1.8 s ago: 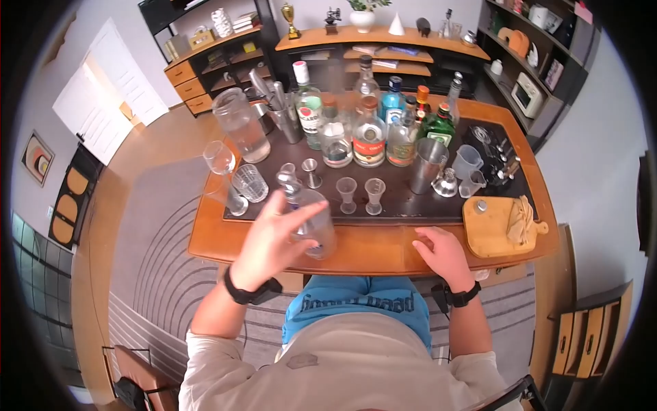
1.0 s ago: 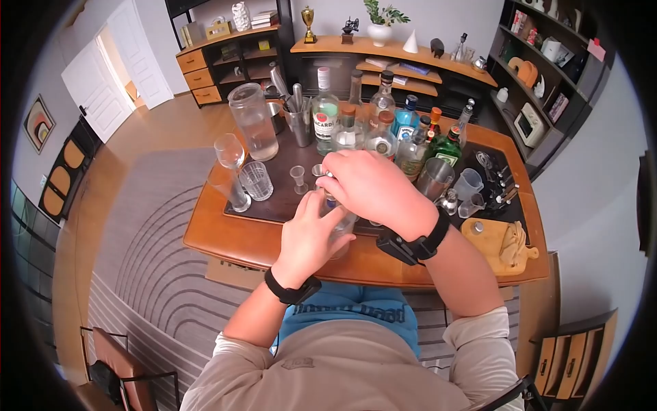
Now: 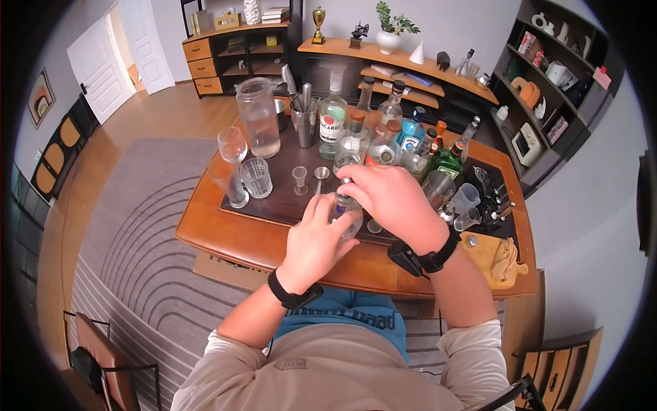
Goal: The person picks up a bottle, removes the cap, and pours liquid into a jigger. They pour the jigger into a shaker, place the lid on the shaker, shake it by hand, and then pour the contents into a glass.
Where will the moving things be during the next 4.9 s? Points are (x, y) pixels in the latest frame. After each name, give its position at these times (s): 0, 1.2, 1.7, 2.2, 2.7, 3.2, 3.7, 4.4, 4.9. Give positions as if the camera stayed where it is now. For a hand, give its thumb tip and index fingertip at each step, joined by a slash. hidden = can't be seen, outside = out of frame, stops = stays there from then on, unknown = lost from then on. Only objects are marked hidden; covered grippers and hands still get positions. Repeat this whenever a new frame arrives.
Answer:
clear vodka bottle with blue label: (347, 214) (342, 218) (373, 223) (444, 248) (439, 252) (438, 249) stops
silver bottle cap: hidden hidden (432, 244) (459, 267) (482, 286) (484, 281) (487, 280) stops
left hand: (353, 244)/(360, 213) (348, 240)/(353, 211) (371, 237)/(362, 197) (443, 255)/(438, 215) (427, 251)/(424, 216) (422, 246)/(418, 214) (421, 243)/(416, 213) stops
right hand: (344, 192)/(343, 178) (375, 173)/(386, 133) (435, 246)/(435, 222) (478, 291)/(485, 266) (472, 292)/(486, 270) (471, 286)/(489, 265) (475, 283)/(493, 263) (476, 281)/(494, 261) (478, 278)/(496, 258)

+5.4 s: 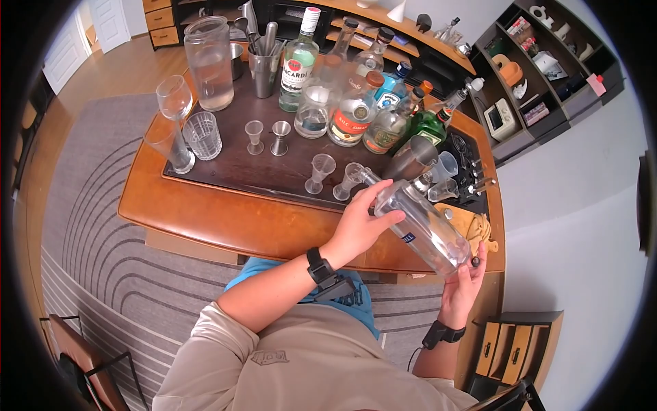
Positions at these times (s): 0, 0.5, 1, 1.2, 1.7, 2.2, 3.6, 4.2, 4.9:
clear vodka bottle with blue label: (420, 224) (421, 224) (422, 223) (421, 223) (421, 222) (416, 221) (396, 214) stops
silver bottle cap: (475, 261) (476, 260) (476, 260) (476, 260) (476, 260) (463, 261) (463, 254) stops
left hand: (397, 216)/(388, 182) (399, 215)/(389, 181) (399, 214)/(390, 180) (399, 214)/(389, 180) (399, 213)/(389, 179) (401, 214)/(392, 175) (373, 211)/(363, 167) stops
right hand: (463, 263)/(480, 241) (465, 262)/(482, 241) (466, 262)/(482, 240) (465, 262)/(481, 239) (465, 261)/(481, 238) (456, 263)/(469, 241) (448, 257)/(472, 230) stops

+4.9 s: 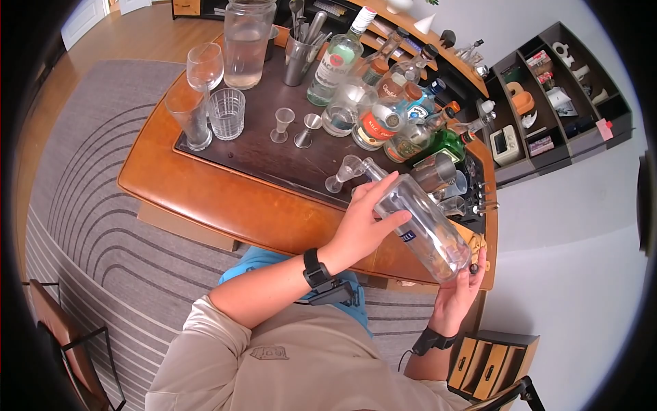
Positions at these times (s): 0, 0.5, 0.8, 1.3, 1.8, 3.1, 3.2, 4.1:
clear vodka bottle with blue label: (420, 224) (420, 223) (420, 223) (419, 223) (415, 219) (405, 234) (398, 223) (382, 213)
silver bottle cap: (473, 268) (474, 268) (474, 267) (473, 266) (463, 268) (433, 276) (441, 275) (496, 207)
left hand: (403, 217)/(395, 174) (402, 217)/(394, 172) (401, 216)/(394, 172) (401, 214)/(394, 171) (402, 212)/(394, 167) (390, 253)/(413, 210) (384, 248)/(408, 214) (374, 242)/(401, 218)
right hand: (462, 269)/(484, 248) (463, 268)/(484, 247) (462, 267)/(484, 246) (462, 266)/(482, 245) (454, 267)/(472, 247) (399, 278)/(414, 248) (413, 273)/(420, 246) (393, 246)/(408, 169)

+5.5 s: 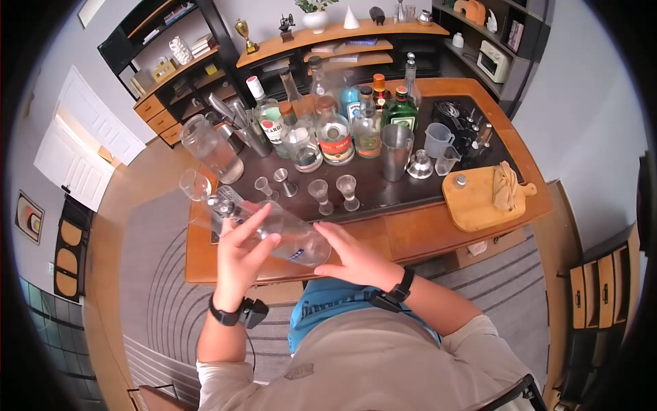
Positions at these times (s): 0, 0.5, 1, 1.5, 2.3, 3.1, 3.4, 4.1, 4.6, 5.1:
clear vodka bottle with blue label: (277, 232) (211, 148) (251, 145) (268, 151) stops
silver bottle cap: (215, 202) (153, 122) (223, 113) (239, 117) (244, 109) stops
clear plastic jigger: (321, 196) (321, 196) (321, 196) (321, 196) (321, 196) (320, 195) (320, 194) (345, 142) (371, 131) (381, 132)
clear plastic jigger: (348, 192) (348, 192) (348, 192) (348, 192) (348, 192) (347, 190) (349, 190) (434, 143) (421, 131) (414, 127)
left hand: (277, 241)/(268, 209) (209, 143)/(198, 114) (256, 142)/(253, 117) (266, 140)/(263, 118) (273, 179)/(272, 165) (331, 214)/(333, 200) (331, 210)/(334, 198) (353, 165)/(353, 152) (373, 154)/(371, 149) (364, 150)/(361, 147)
right hand: (317, 272)/(318, 223) (360, 260)/(357, 232) (412, 247)/(414, 223) (412, 243)/(414, 220) (383, 238)/(383, 210) (344, 219)/(341, 198) (345, 218)/(341, 197) (427, 174)/(425, 149) (425, 157)/(420, 139) (430, 144)/(429, 133)

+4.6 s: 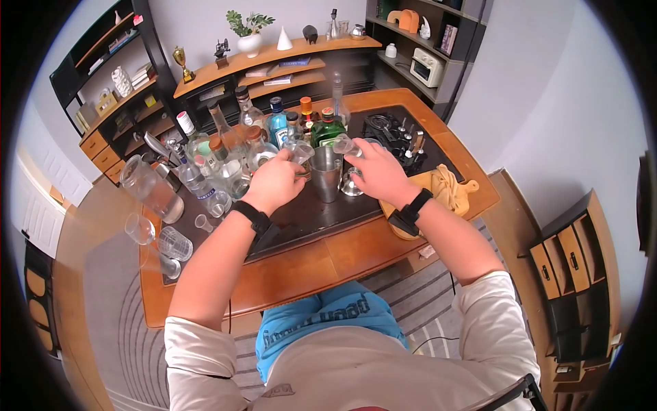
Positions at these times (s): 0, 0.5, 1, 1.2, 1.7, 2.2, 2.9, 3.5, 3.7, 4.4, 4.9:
clear plastic jigger: (299, 157) (310, 156) (306, 149) (305, 148) (294, 152) (242, 223) (250, 198) stops
clear plastic jigger: (349, 150) (342, 146) (344, 139) (344, 138) (333, 128) (273, 217) (267, 192) stops
small clear jigger: (205, 225) (205, 225) (205, 225) (205, 225) (205, 225) (205, 225) (205, 225) (205, 225) (204, 226) (251, 233) (255, 231)
steel jigger: (223, 216) (223, 216) (223, 216) (223, 216) (223, 216) (223, 216) (223, 216) (223, 216) (220, 216) (309, 213) (302, 213)
left hand: (303, 180)/(301, 174) (294, 177)/(291, 174) (299, 163)/(300, 149) (299, 162)/(297, 148) (292, 176)/(292, 167) (263, 240)/(255, 220) (266, 219)/(258, 204) (224, 245)/(214, 228) (224, 242)/(216, 224) (275, 256)/(263, 232) (279, 255)/(268, 233)
right hand: (355, 175)/(349, 158) (359, 162)/(357, 150) (357, 162)/(357, 149) (358, 160)/(358, 147) (347, 157)/(338, 145) (277, 240)/(267, 226) (263, 208)/(261, 202) (225, 241)/(222, 223) (218, 242)/(220, 222) (306, 232)/(305, 219) (299, 238)/(298, 222)

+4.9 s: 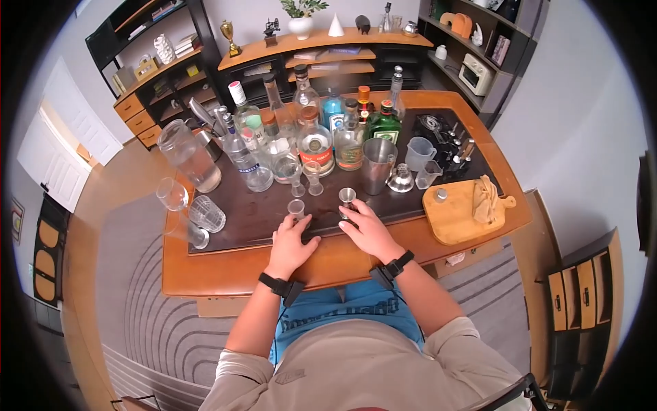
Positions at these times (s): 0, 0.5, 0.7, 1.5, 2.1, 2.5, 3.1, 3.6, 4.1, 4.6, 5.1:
clear plastic jigger: (295, 180) (295, 180) (295, 180) (294, 178) (250, 201) stops
clear plastic jigger: (313, 178) (313, 178) (313, 178) (312, 179) (272, 193) stops
Bacardi bottle with white cap: (249, 122) (249, 122) (249, 122) (249, 122) (249, 122) (249, 122) (249, 122) (249, 122) (250, 121) (249, 116) (223, 51)
left hand: (317, 241)/(309, 217) (278, 254)/(275, 231) (270, 227)/(270, 206) (279, 199)/(304, 187) (255, 227)/(259, 206) (256, 228)/(256, 205) (276, 272)/(272, 248) (218, 124)/(213, 88) (244, 102)/(249, 76) (240, 105)/(245, 92) (187, 36)/(192, 19)
right hand: (342, 226)/(342, 210) (380, 242)/(378, 238) (377, 242)/(375, 241) (311, 180)/(305, 155) (270, 194)/(269, 178) (263, 198)/(263, 175) (297, 165)/(299, 152) (357, 254)/(357, 248) (385, 244)/(384, 239) stops

